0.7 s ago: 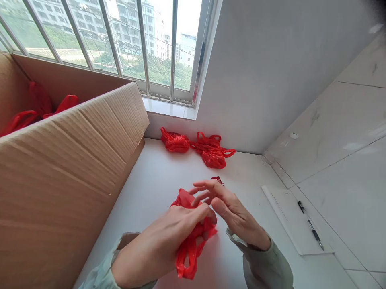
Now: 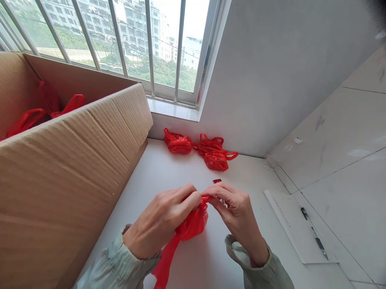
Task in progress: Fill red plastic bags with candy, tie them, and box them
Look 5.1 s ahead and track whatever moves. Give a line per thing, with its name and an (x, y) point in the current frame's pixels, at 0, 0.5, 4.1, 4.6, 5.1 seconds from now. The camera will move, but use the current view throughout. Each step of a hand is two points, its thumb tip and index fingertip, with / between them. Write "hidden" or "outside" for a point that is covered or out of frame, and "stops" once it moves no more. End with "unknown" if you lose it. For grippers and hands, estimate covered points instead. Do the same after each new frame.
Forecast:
red plastic bag of candy: (191, 221) (193, 215) (140, 189) (137, 192) (158, 185)
left hand: (190, 201)/(189, 217) (171, 197)/(177, 211) unknown
right hand: (210, 197)/(199, 200) (219, 187)/(214, 193) (144, 172)/(153, 161) (134, 183)/(141, 168) (158, 172)/(164, 168)

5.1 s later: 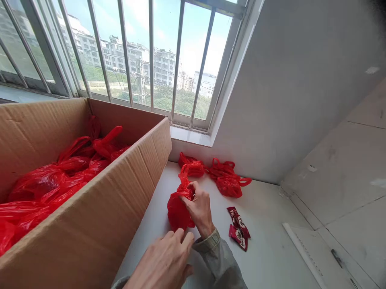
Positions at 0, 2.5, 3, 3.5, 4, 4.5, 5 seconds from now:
red plastic bag of candy: (180, 209) hidden (32, 280) hidden hidden hidden hidden
red plastic bag of candy: (192, 167) (192, 167) (190, 170) (186, 197) (198, 224) (197, 235) (194, 232)
right hand: (180, 195)/(184, 191) outside/(3, 278) (183, 154)/(184, 148) (205, 206)/(194, 199) (213, 219)/(210, 205) (217, 227)/(205, 215) (219, 222)/(208, 215)

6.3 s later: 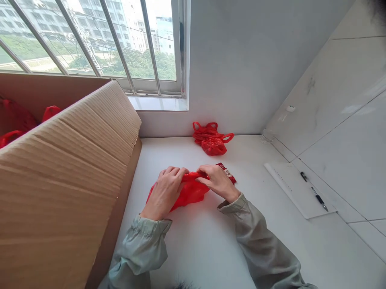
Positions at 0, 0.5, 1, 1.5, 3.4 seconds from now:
red plastic bag of candy: (187, 191) (189, 185) (197, 192) (203, 199) (198, 199)
left hand: (185, 180)/(190, 179) (173, 168)/(174, 169) (167, 200)/(173, 210) (179, 223)/(191, 239) unknown
right hand: (197, 178)/(199, 178) (218, 167)/(216, 163) (244, 160)/(244, 143) (251, 207)/(238, 203) (218, 209)/(201, 181)

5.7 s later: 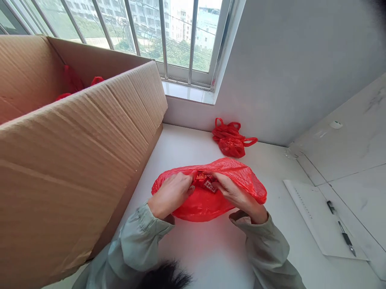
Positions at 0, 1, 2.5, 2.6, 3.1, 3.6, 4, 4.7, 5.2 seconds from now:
small red candy with white label: hidden (209, 179) (216, 175) (214, 175) (213, 173) (216, 171) (215, 170) (215, 175) (214, 176)
left hand: (190, 188)/(189, 193) (208, 177)/(209, 177) (220, 174)/(216, 173) (218, 172)/(216, 173) (217, 172)/(214, 173) (219, 180)/(213, 184) (216, 179)/(209, 184) (216, 181)/(207, 188) (218, 183)/(209, 187)

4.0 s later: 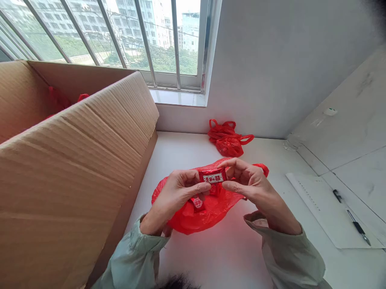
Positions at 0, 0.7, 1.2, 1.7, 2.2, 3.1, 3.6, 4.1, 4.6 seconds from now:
small red candy with white label: (213, 177) (213, 182) (212, 183) (213, 185) (212, 184) (212, 189) (212, 184) (207, 187) (209, 187)
left hand: (214, 187)/(209, 192) (214, 189)/(206, 197) (217, 191)/(209, 195) (217, 188)/(206, 197) (218, 185)/(213, 197) (211, 194)/(201, 209) (212, 201)/(204, 199) (215, 192)/(210, 199) (215, 187)/(210, 194)
right hand: (223, 183)/(219, 170) (222, 185)/(217, 166) (217, 183)/(216, 183) (213, 187)/(212, 185) (215, 186)/(214, 184) (214, 188)/(211, 187) (216, 183)/(213, 181) (214, 189)/(210, 183) (212, 189)/(211, 186)

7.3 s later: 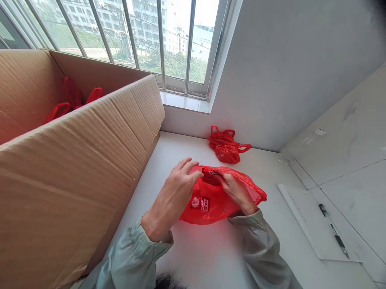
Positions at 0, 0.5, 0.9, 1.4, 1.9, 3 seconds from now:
red and gold snack packet: hidden (212, 190) (216, 189) (212, 191) (221, 190) (222, 186)
left hand: (191, 179)/(203, 180) (210, 186)/(207, 185) (206, 174)/(205, 188) (199, 172)/(197, 188) (213, 191)/(203, 201) (208, 182)/(200, 193)

